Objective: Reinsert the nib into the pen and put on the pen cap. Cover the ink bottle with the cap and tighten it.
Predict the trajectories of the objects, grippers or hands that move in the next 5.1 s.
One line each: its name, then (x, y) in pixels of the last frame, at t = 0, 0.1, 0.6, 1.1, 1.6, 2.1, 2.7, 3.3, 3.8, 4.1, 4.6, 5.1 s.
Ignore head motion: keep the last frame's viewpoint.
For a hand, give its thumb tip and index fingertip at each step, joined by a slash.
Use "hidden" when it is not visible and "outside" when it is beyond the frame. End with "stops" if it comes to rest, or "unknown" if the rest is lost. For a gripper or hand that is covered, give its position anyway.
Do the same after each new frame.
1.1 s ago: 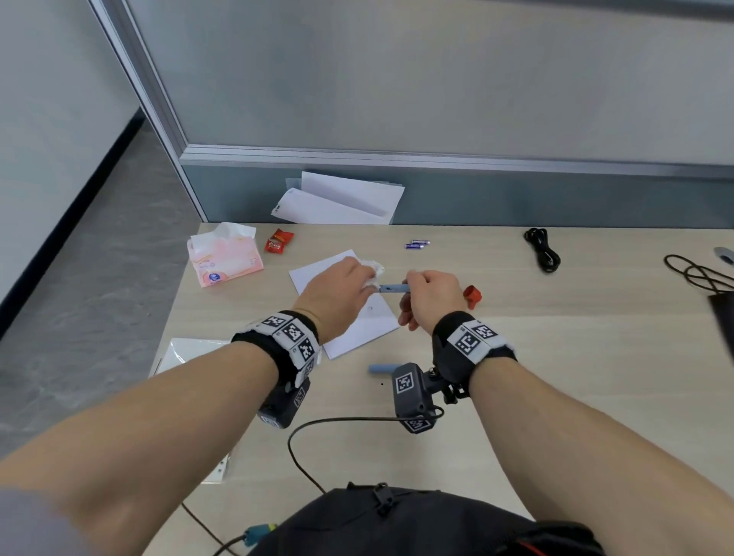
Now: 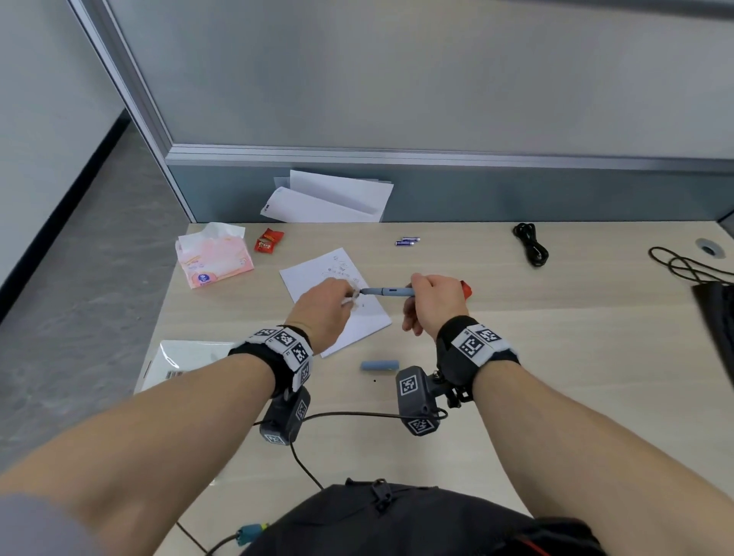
blue fountain pen: (393, 291) (386, 290) (386, 294) (405, 292) (419, 304) (409, 298) (419, 294) (414, 294) (412, 311) (404, 327) stops
blue pen cap: (378, 366) (378, 366) (378, 366) (378, 366) (387, 331) (367, 284) (400, 289) (393, 295) (388, 312) (368, 320) stops
crumpled white tissue: (350, 297) (323, 292) (347, 271) (341, 338) (321, 356) (298, 376) stops
dark ink bottle: hidden hidden hidden (418, 276) (418, 276) (418, 276) (418, 276) (418, 276) (418, 276) (418, 276) (377, 233) (369, 262)
red ink bottle cap: (466, 289) (466, 289) (466, 289) (466, 289) (466, 289) (466, 289) (466, 289) (466, 289) (466, 289) (466, 289) (438, 201) (408, 231)
left hand: (352, 296)/(352, 295) (323, 290)/(322, 289) (337, 272)/(342, 268) (331, 343)/(330, 337) (371, 338)/(360, 332) (344, 298)/(344, 301) (385, 301)/(386, 301) (384, 298)/(384, 301) (380, 306)/(363, 284) (408, 267)/(368, 211) (391, 243)/(378, 228) (381, 270)/(368, 266)
right hand: (418, 280)/(406, 297) (408, 280)/(397, 294) (406, 297)/(392, 294) (420, 292)/(408, 293) (428, 308)/(418, 313) (418, 303)/(412, 310) (422, 298)/(416, 305) (421, 289)/(411, 297) (430, 246)/(440, 226) (438, 217)/(465, 182) (410, 213)/(420, 193) (388, 246)/(382, 222)

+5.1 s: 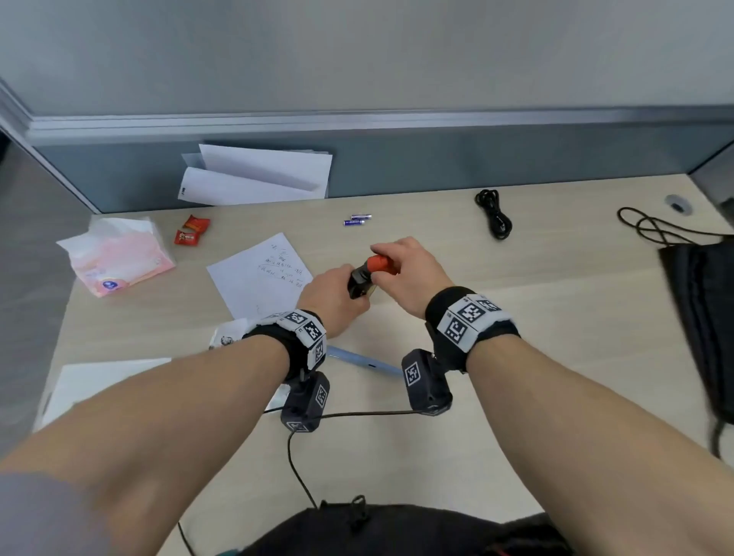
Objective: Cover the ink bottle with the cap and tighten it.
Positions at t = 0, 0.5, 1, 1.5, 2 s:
dark ink bottle: (359, 282) (354, 307) (329, 267) (90, 21) hidden
red ink bottle cap: (380, 265) (369, 297) (345, 255) outside hidden
left hand: (367, 293)/(354, 288) (358, 316)/(347, 307) (337, 288)/(324, 281) (84, 42)/(35, 18) unknown
right hand: (375, 270)/(370, 245) (363, 276)/(376, 288) (341, 234)/(364, 254) outside unknown

